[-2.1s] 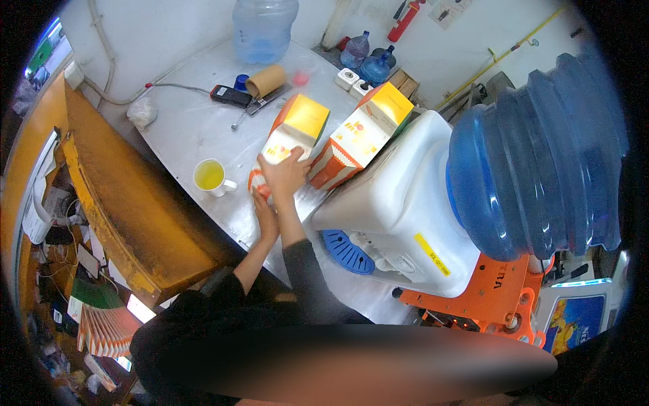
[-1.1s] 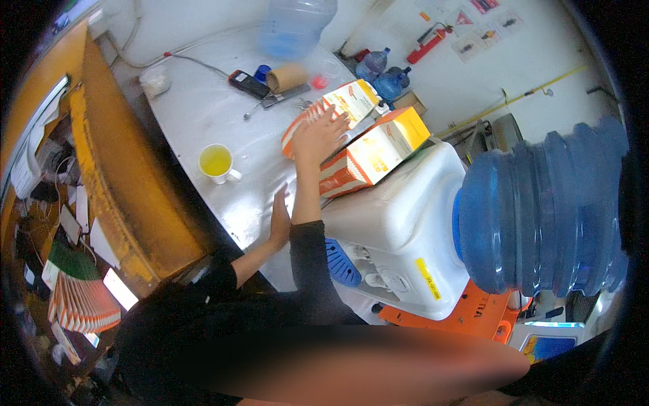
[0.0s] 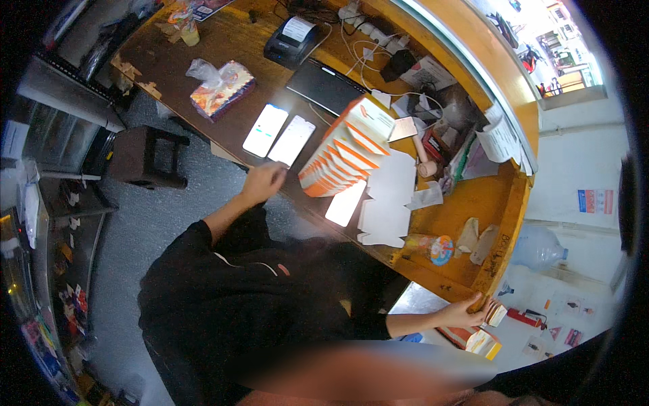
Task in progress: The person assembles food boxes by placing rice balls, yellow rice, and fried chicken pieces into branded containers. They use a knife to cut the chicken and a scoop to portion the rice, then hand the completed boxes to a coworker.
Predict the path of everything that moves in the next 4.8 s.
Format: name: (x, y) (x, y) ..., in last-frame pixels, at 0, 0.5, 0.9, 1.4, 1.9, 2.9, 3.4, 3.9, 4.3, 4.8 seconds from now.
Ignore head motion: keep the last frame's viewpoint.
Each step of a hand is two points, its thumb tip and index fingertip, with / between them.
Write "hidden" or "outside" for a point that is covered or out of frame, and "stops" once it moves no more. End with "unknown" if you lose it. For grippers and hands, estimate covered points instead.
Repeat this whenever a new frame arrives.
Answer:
long printed receipt: (297, 28) (297, 28) (297, 28) (297, 28) (303, 32) (304, 28) (300, 13) (272, 64) (124, 75) (38, 266)
left hand: (284, 174)/(286, 167) (214, 122)/(215, 110) (206, 101)/(207, 89) (257, 59)/(262, 46) (274, 54)/(285, 33) (274, 54)/(288, 35) (276, 52)/(289, 34) (281, 28)/(284, 18) (132, 108)/(133, 99) (60, 282)/(63, 276)
right hand: (483, 294)/(491, 299) (487, 295)/(493, 298) (388, 99)/(400, 95) (316, 52)/(326, 39) (309, 50)/(319, 34) (316, 16)/(319, 7) (311, 4)/outside (264, 63)/(255, 60) (105, 46)/(104, 40) unknown

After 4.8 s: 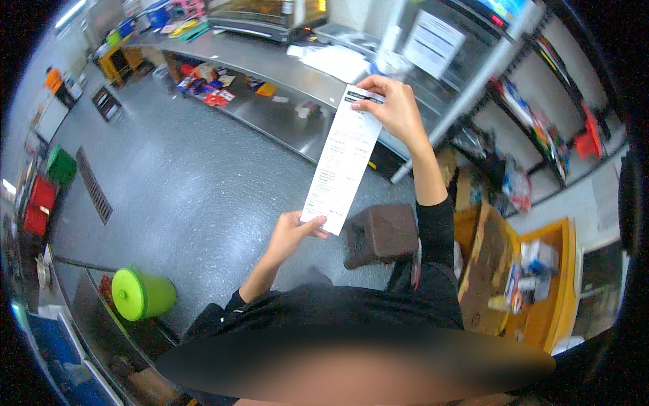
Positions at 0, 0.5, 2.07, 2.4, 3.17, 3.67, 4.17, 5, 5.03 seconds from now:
long printed receipt: (343, 159) (218, 59) outside outside outside outside stops
left hand: (323, 218)/(326, 218) (218, 88)/(223, 92) outside outside (182, 43)/(185, 48) (167, 100)/(167, 106) (170, 121)/(170, 125) stops
right hand: (356, 105)/(361, 90) (212, 25)/(212, 18) outside outside unknown

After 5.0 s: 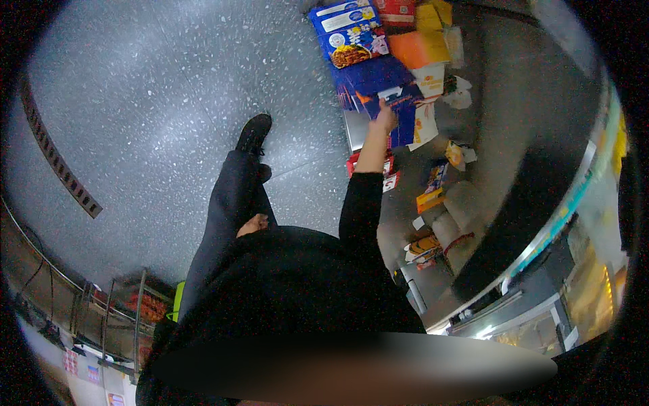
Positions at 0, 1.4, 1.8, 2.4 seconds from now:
blue and orange cardboard food box: (392, 99) (492, 318) hidden hidden
left hand: (256, 208)/(250, 200) (490, 315)/(508, 298) unknown
right hand: (378, 98)/(382, 106) (470, 334)/(472, 328) outside unknown

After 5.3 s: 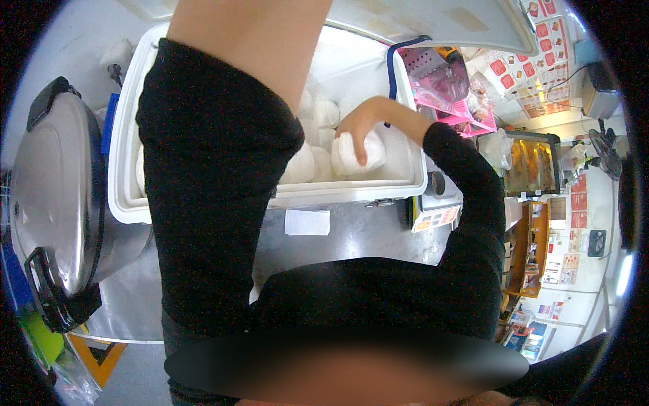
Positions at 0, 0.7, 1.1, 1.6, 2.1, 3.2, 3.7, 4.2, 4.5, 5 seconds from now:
blue and orange cardboard food box: hidden hidden hidden hidden (428, 195) (491, 237) (489, 202) (495, 203) stops
blue and white cooler lid: hidden hidden outside outside (336, 123) stops
white paper-wrapped rice ball: hidden hidden hidden (356, 76) (409, 264) (484, 241) (495, 204) stops
white paper-wrapped rice ball: hidden hidden hidden (428, 159) (442, 306) (507, 255) (515, 239) (508, 229) (505, 214) (499, 222)
white paper-wrapped rice ball: (358, 152) (343, 160) (339, 153) (430, 182) (440, 319) (506, 259) (514, 245) (509, 234) (505, 219) (499, 226)
right hand: (364, 168)/(342, 158) (344, 170)/(307, 156) (338, 161)/(303, 158) (440, 192)/(432, 143) (446, 317)/(444, 299) (507, 259)/(506, 252) (517, 243)/(513, 239) (512, 231)/(507, 227) (509, 216)/(504, 211) (502, 223)/(497, 218)

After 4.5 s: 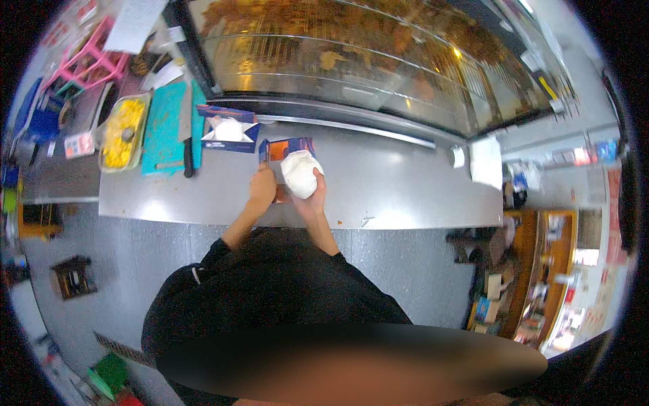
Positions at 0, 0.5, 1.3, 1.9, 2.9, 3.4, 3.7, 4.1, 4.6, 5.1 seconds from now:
blue and orange cardboard food box: (282, 162) (248, 183) (243, 175) (233, 172) stops
blue and orange cardboard food box: hidden (297, 164) (297, 164) (297, 164) (299, 173) (317, 181) (329, 179) (329, 174) (323, 159) (329, 162)
white paper-wrapped rice ball: (298, 164) (251, 180) (227, 187) (227, 172) stops
white paper-wrapped rice ball: (301, 179) (257, 192) (237, 189) (249, 174) (317, 155) (312, 174) (319, 176) (326, 175) (324, 176) hidden
left hand: (271, 176)/(263, 166) (241, 207)/(237, 196) (234, 191)/(241, 195) (224, 180)/(240, 184) (286, 181)/(281, 176) (294, 191)/(285, 178) (301, 182)/(295, 172) (302, 183)/(300, 182) (301, 184)/(292, 181) (299, 183)/(293, 179)
right hand: (316, 171)/(305, 160) (254, 180)/(255, 170) (228, 181)/(239, 175) (245, 169)/(254, 163) (319, 146)/(326, 145) (305, 170)/(316, 161) (312, 171)/(323, 163) (320, 170)/(329, 159) (317, 180)/(321, 168) (326, 179)/(338, 175)

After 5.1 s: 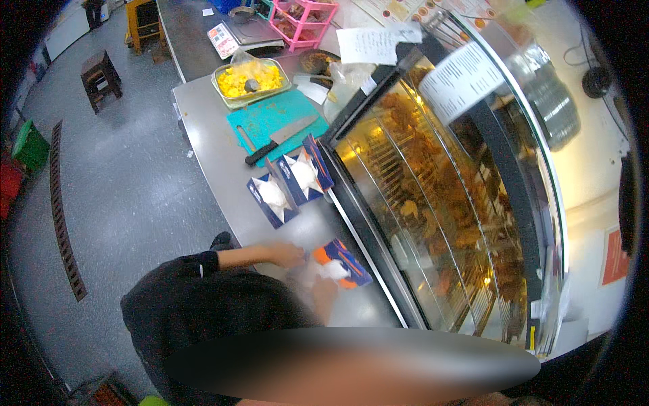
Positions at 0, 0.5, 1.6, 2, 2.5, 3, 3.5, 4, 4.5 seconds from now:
clear packet of green sauce: hidden hidden hidden hidden hidden hidden (394, 114) (326, 87) (285, 149)
clear packet of green sauce: hidden hidden hidden hidden hidden hidden hidden (319, 85) (273, 125)
left hand: (299, 257)/(298, 251) (229, 69)/(241, 65) (259, 160)/(261, 157) (253, 139)/(257, 138) (263, 94)/(269, 93) (261, 96)/(266, 96) (261, 95)/(265, 97) (288, 89)/(293, 92) (276, 122)/(282, 126)
right hand: (316, 276)/(324, 283) (318, 189)/(320, 192) (295, 152)/(294, 144) (291, 101)/(279, 85) (371, 114)/(376, 116) (362, 124)/(367, 125) (378, 107)/(386, 110) (316, 92)/(330, 99) (282, 155)/(284, 161)

